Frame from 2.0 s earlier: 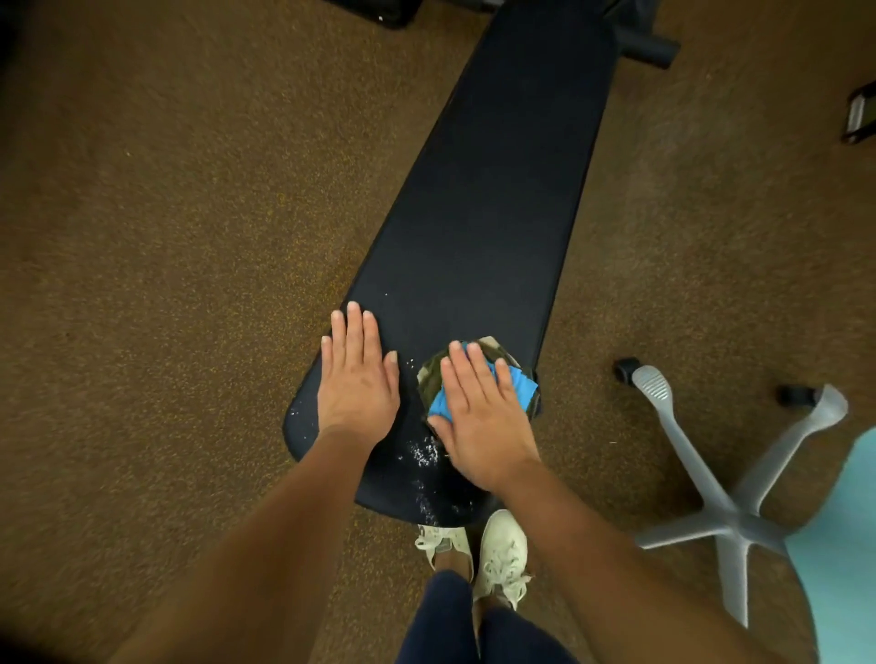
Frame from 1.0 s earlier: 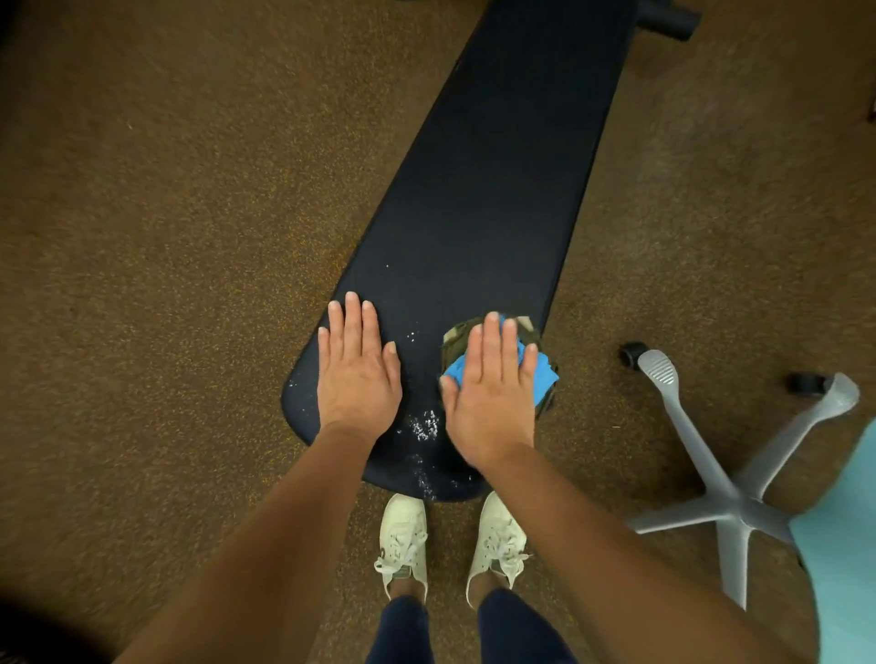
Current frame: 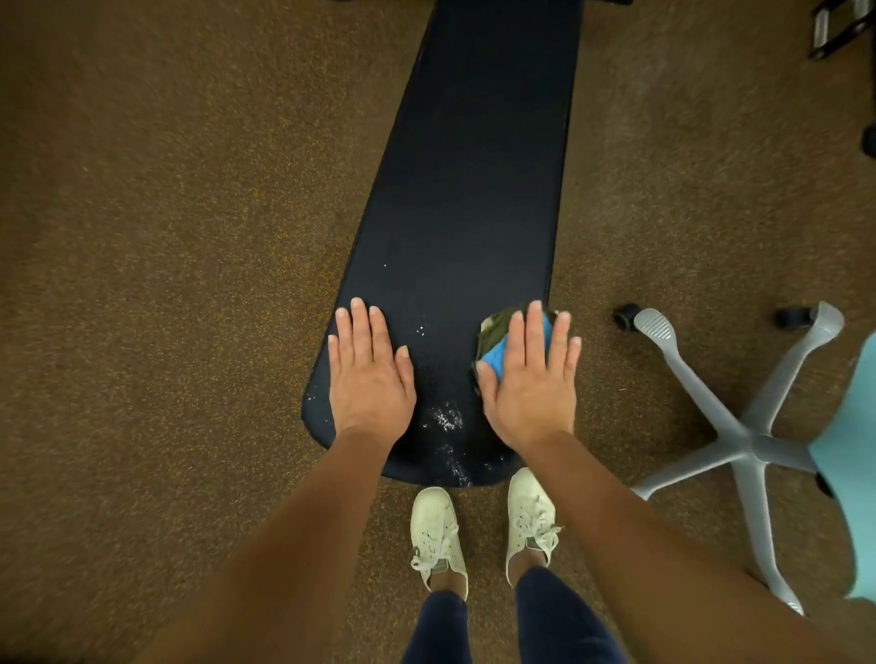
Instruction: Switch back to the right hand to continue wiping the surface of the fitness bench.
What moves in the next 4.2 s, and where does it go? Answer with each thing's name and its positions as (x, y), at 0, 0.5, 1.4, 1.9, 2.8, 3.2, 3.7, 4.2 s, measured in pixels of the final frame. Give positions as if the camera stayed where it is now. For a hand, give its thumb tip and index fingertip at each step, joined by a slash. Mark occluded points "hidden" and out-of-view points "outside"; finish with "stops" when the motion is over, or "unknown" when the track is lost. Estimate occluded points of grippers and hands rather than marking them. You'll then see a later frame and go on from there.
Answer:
blue and camouflage cleaning cloth: (523, 356) (511, 364) (520, 321) (519, 327) (513, 404) (516, 363) (510, 374) (500, 409)
right hand: (487, 362)/(525, 319) (470, 359)/(515, 326) (492, 322)/(543, 297) (494, 323)/(548, 299) (493, 399)/(550, 386) (501, 352)/(558, 344) (490, 368)/(541, 358) (456, 422)/(485, 375)

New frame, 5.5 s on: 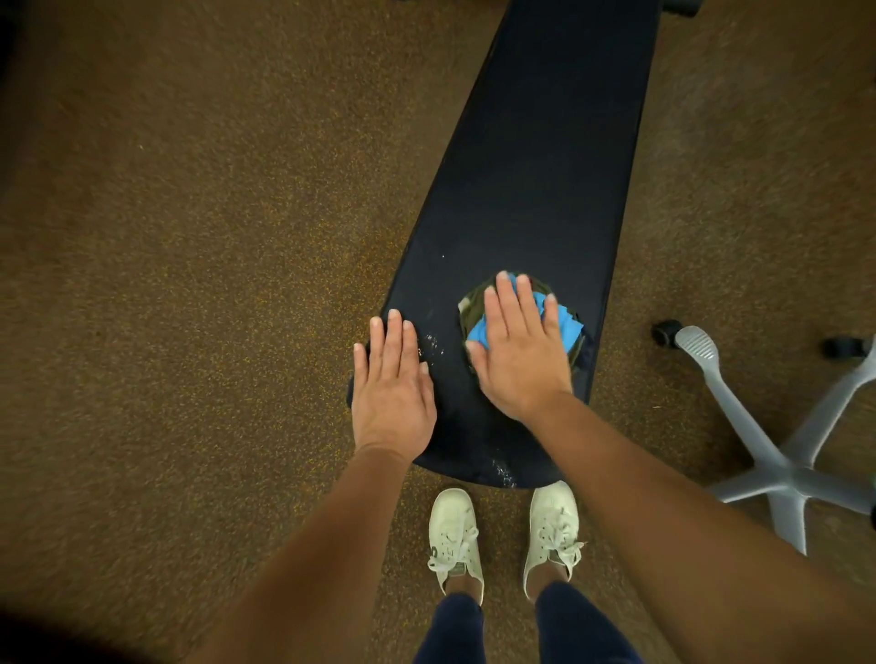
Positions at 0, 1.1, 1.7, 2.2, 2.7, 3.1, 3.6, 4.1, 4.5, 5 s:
blue and camouflage cleaning cloth: (521, 326) (509, 297) (470, 283) (492, 284) (470, 245) (465, 247) (432, 268) (447, 288) (442, 279) (416, 285)
left hand: (418, 363)/(400, 323) (416, 356)/(390, 321) (411, 341)/(372, 320) (414, 339)/(372, 318) (414, 339)/(373, 318) (414, 340)/(374, 319) (413, 342)/(374, 322) (412, 352)/(373, 333) (414, 353)/(371, 333) (413, 355)/(364, 340)
right hand: (476, 336)/(499, 288) (475, 324)/(475, 274) (445, 322)/(435, 270) (481, 325)/(456, 279) (444, 278)/(432, 229) (436, 278)/(429, 229) (403, 301)/(390, 256) (434, 331)/(412, 289) (423, 319)/(405, 279) (405, 316)/(388, 298)

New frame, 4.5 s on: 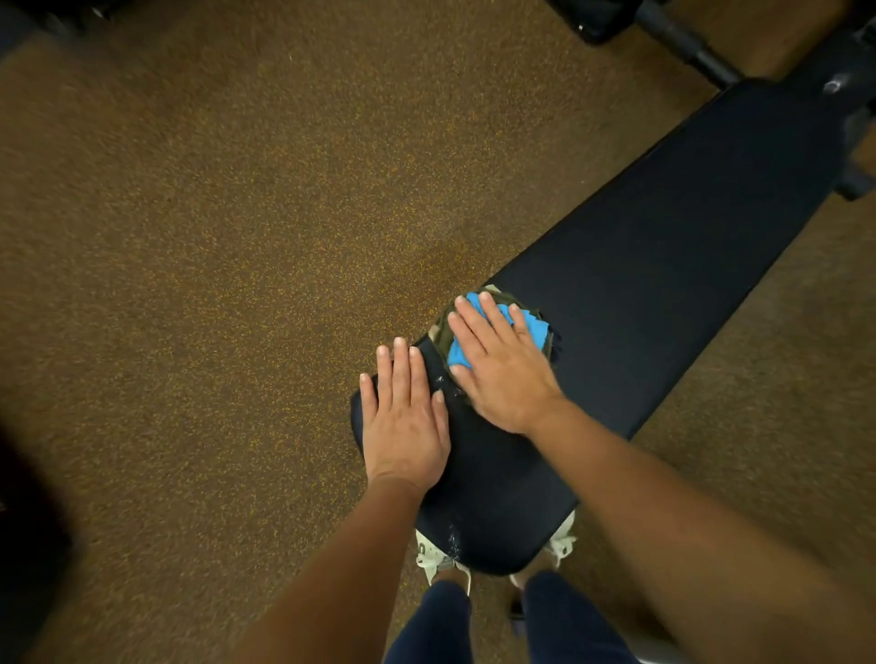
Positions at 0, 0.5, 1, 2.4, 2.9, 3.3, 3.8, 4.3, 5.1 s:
blue and camouflage cleaning cloth: (493, 338) (468, 330) (505, 292) (485, 320) (484, 353) (482, 369) (488, 348) (469, 340) (460, 351)
left hand: (433, 392)/(404, 351) (432, 392)/(395, 354) (432, 393)/(393, 359) (426, 392)/(388, 364) (424, 404)/(389, 376) (423, 413)/(387, 384) (421, 411)/(386, 382) (415, 420)/(380, 393) (408, 430)/(368, 405)
right hand: (457, 365)/(460, 319) (443, 355)/(436, 326) (477, 318)/(473, 292) (452, 356)/(441, 304) (480, 398)/(447, 358) (477, 417)/(441, 379) (479, 389)/(447, 347) (440, 376)/(422, 325) (425, 385)/(412, 336)

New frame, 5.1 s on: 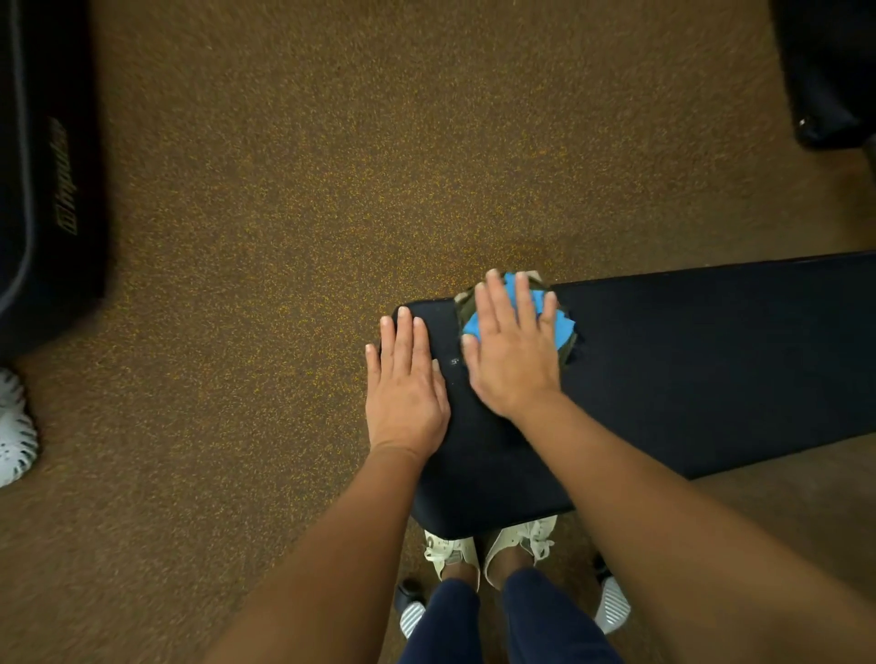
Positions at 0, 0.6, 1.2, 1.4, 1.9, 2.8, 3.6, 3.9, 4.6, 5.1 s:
blue and camouflage cleaning cloth: (516, 324) (515, 321) (557, 309) (495, 310) (479, 307) (461, 308) (524, 303) (510, 329) (490, 341) (483, 318)
left hand: (431, 361)/(410, 320) (432, 364)/(409, 323) (437, 367)/(402, 329) (437, 369)/(399, 334) (436, 369)/(394, 337) (435, 368)/(393, 337) (433, 370)/(395, 336) (428, 372)/(396, 338) (417, 384)/(388, 351) (418, 388)/(384, 358)
right hand: (468, 334)/(483, 287) (485, 345)/(477, 302) (528, 333)/(511, 295) (459, 326)/(443, 291) (438, 325)/(420, 291) (420, 326)/(400, 294) (477, 314)/(475, 268) (486, 359)/(464, 318) (477, 382)/(448, 345) (445, 344)/(434, 293)

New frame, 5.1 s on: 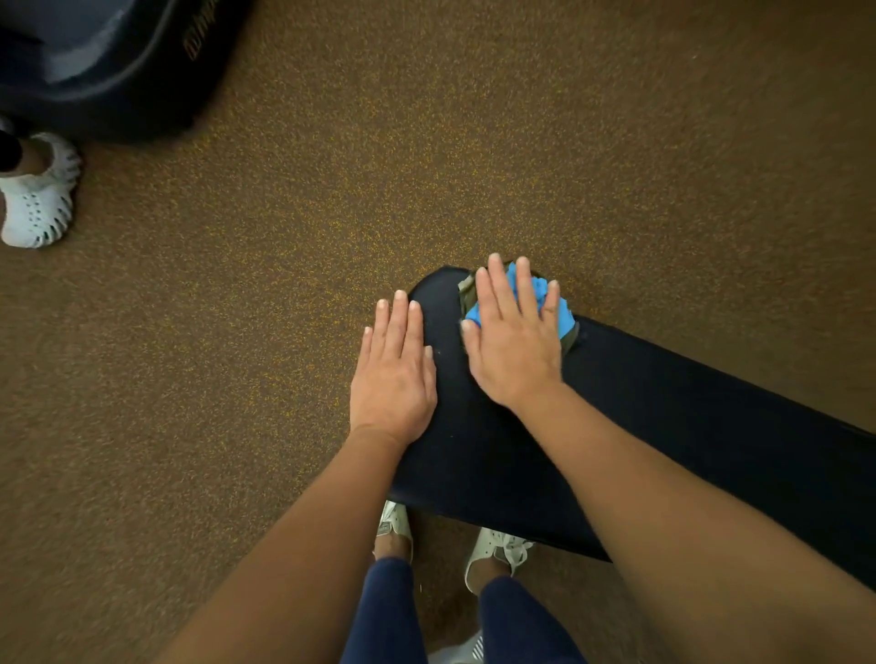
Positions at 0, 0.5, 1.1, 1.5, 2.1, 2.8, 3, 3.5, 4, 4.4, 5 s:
blue and camouflage cleaning cloth: (517, 316) (496, 317) (500, 307) (487, 299) (500, 330) (461, 294) (506, 295) (489, 296) (547, 331) (447, 302) (485, 299)
left hand: (425, 347)/(408, 305) (423, 348)/(407, 304) (415, 363)/(398, 321) (414, 364)/(399, 322) (413, 366)/(396, 324) (408, 378)/(387, 338) stops
right hand: (470, 321)/(486, 270) (456, 342)/(459, 296) (458, 316)/(465, 270) (439, 305)/(450, 259) (473, 365)/(459, 320) (413, 311)/(409, 267) (468, 286)/(474, 250) (444, 297)/(447, 256) (504, 322)/(527, 288) (406, 327)/(394, 295) (437, 284)/(449, 257)

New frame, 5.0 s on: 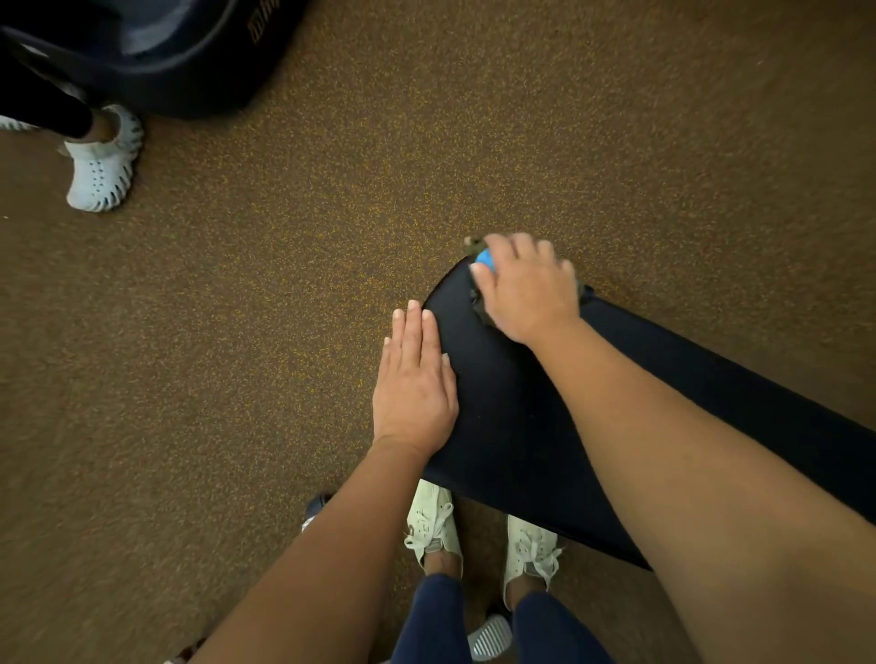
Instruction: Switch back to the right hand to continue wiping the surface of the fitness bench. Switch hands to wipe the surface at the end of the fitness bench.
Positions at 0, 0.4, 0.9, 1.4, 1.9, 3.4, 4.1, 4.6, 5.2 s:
blue and camouflage cleaning cloth: (523, 283) (514, 321) (508, 341) (490, 339) (497, 328) (432, 358) (438, 344) (437, 344) (453, 326)
left hand: (441, 354)/(420, 314) (441, 355)/(420, 312) (440, 356)/(422, 318) (434, 350)/(414, 312) (537, 342)/(525, 298) (493, 346)/(455, 303) (482, 336)/(462, 289) (487, 344)/(451, 298) (507, 342)/(503, 288)
right hand: (477, 263)/(490, 239) (471, 346)/(472, 299) (482, 377)/(470, 332) (520, 332)/(505, 299) (565, 329)/(569, 292) (551, 335)/(567, 290) stops

